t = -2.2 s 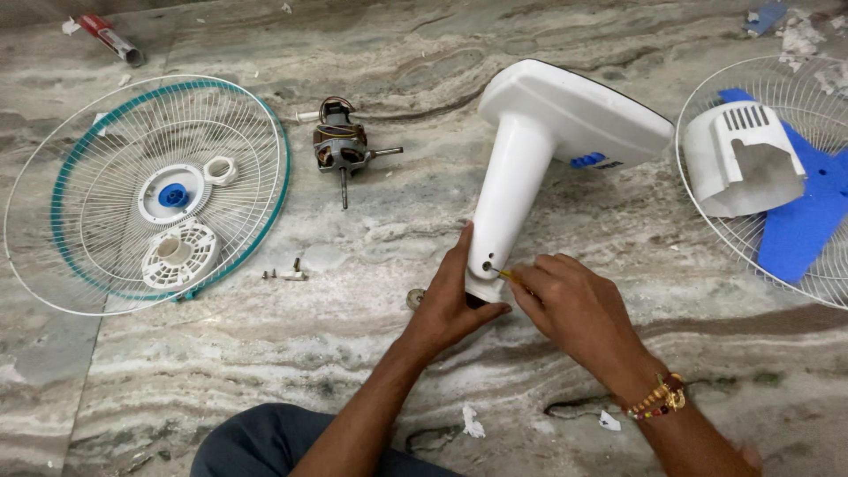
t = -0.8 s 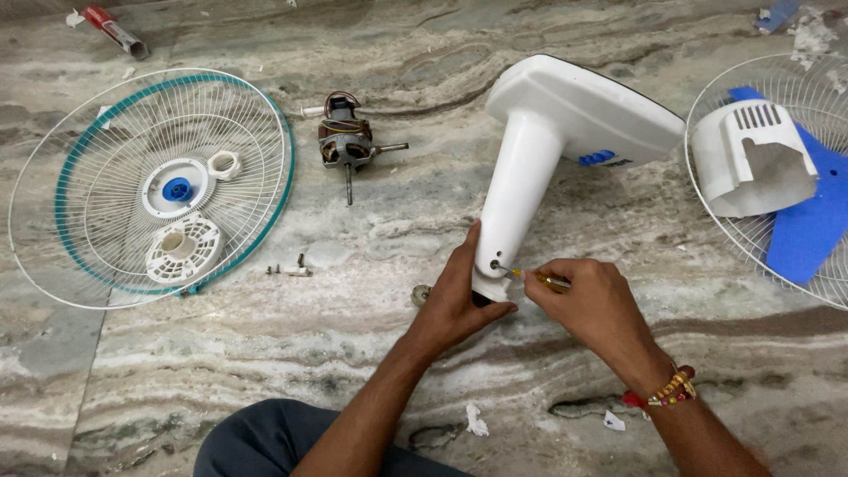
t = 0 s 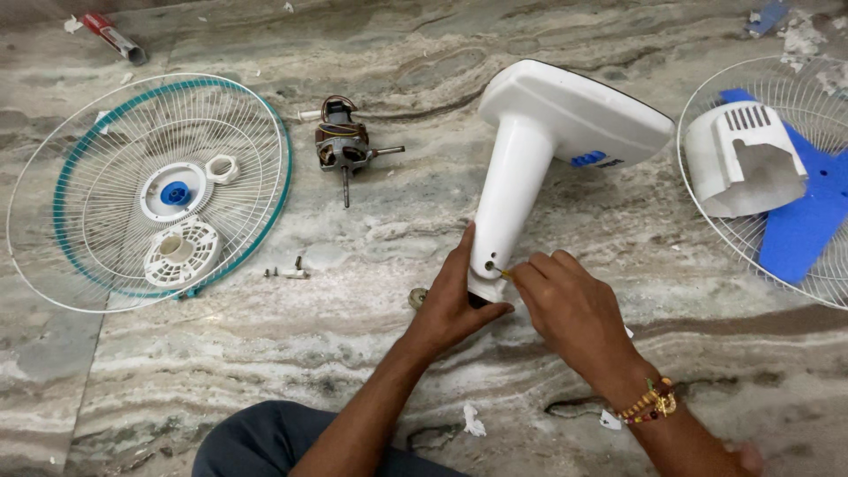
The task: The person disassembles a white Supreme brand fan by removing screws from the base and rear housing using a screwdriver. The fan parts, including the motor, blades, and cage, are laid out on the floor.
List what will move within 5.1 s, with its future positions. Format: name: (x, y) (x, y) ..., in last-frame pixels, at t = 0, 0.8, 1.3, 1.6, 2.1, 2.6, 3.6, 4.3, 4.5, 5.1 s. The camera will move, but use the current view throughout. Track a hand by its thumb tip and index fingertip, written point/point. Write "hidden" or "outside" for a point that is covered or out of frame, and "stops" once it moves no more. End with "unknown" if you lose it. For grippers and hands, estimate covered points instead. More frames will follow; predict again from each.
yellow screwdriver: (510, 277) (534, 285) (516, 274) (536, 274) (534, 283) (514, 274) (535, 282) (524, 280) (538, 279) (526, 278)
right hand: (520, 288)/(520, 280) (522, 284)/(531, 281) (527, 287)/(524, 269) (529, 281)/(531, 269) (522, 284)/(526, 279) (530, 288)/(525, 273) (522, 284)/(526, 285) (523, 289)/(514, 269) (528, 285)/(529, 265) (514, 284)/(530, 283)

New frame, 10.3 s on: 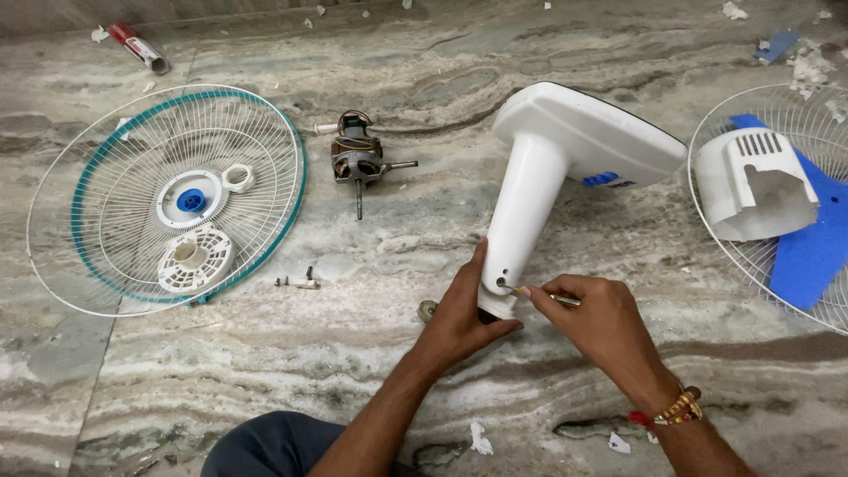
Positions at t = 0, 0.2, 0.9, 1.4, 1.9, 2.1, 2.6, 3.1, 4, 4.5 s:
white fan stand with base: (543, 164) (544, 165) (556, 164) (556, 165) (555, 164) (553, 164) (548, 165) (551, 161) (534, 174) (575, 186)
yellow screwdriver: (547, 295) (549, 292) (554, 288) (549, 287) (553, 283) (549, 287) (527, 281) (541, 277) (641, 329) (629, 357)
left hand: (521, 329)/(481, 236) (521, 329)/(481, 236) (519, 328)/(487, 232) (517, 330)/(486, 232) (517, 327)/(485, 232) (519, 327)/(484, 230) (517, 326)/(481, 234) (519, 324)/(481, 232) (506, 321)/(465, 237) (499, 335)/(487, 250)
right hand: (533, 298)/(543, 297) (535, 293)/(542, 290) (531, 291)/(544, 299) (531, 292)/(545, 302) (534, 288)/(554, 297) (535, 294)/(548, 299) (538, 303)/(532, 290) (547, 277)/(545, 293) (636, 309)/(639, 304) (571, 299)/(583, 280)

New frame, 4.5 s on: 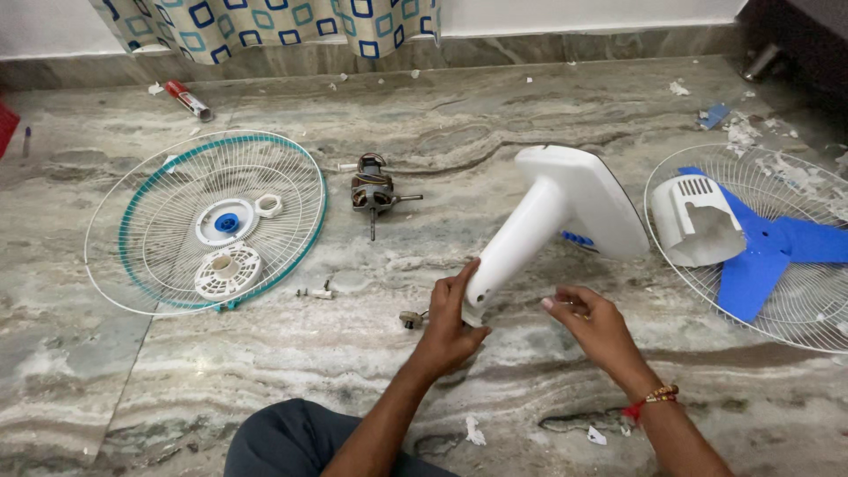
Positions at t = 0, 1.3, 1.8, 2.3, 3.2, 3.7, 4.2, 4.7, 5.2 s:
white fan stand with base: (550, 209) (596, 247) (590, 262) (583, 246) (562, 226) (582, 232) stops
left hand: (488, 334)/(479, 260) (498, 325)/(490, 268) (487, 331)/(481, 271) (488, 326)/(480, 267) (495, 318)/(479, 263) (497, 313)/(481, 259) (498, 327)/(477, 269) (499, 329)/(478, 276) (494, 324)/(481, 268)
right hand: (550, 306)/(560, 293) (540, 286)/(547, 267) (532, 300)/(533, 286) (540, 289)/(539, 274) (505, 321)/(497, 323) (511, 314)/(501, 318) (510, 322)/(501, 321) (508, 322)/(501, 325) (512, 321)/(506, 321)

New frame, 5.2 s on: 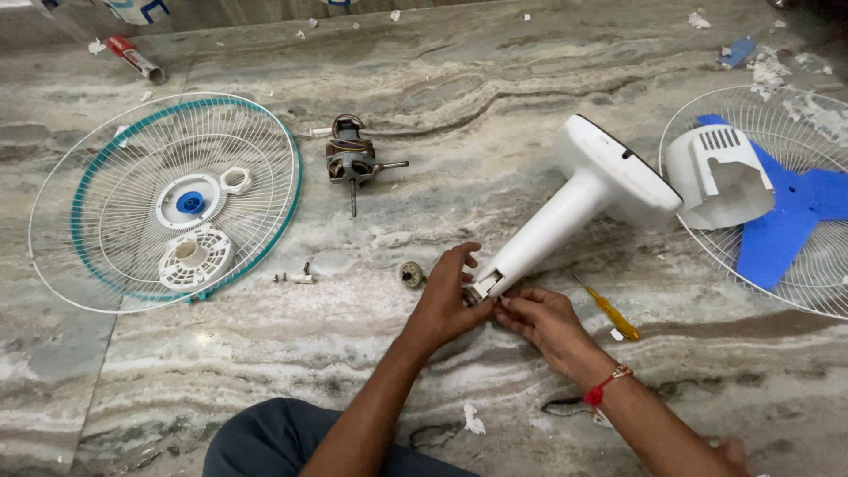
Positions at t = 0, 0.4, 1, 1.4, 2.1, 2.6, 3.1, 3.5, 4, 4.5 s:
white fan stand with base: (582, 197) (569, 194) (571, 189) (572, 169) (574, 174) (568, 183) stops
long metal bolt: hidden hidden hidden hidden (506, 276) (535, 246) (541, 248) (533, 253) (520, 262) (496, 261)
left hand: (492, 305)/(475, 245) (496, 312)/(477, 251) (488, 302)/(474, 252) (493, 288)/(478, 233) (486, 284)/(475, 238) (481, 292)/(471, 251) (475, 293)/(466, 253) (481, 296)/(463, 251) (489, 279)/(476, 248) (497, 275)/(494, 264)
right hand: (511, 299)/(505, 299) (507, 306)/(503, 292) (506, 296)/(504, 289) (509, 286)/(512, 275) (515, 286)/(517, 282) (551, 253)/(544, 249) (549, 256)/(533, 252) (536, 265)/(528, 258) (522, 274)/(515, 265) (507, 284)/(500, 265)

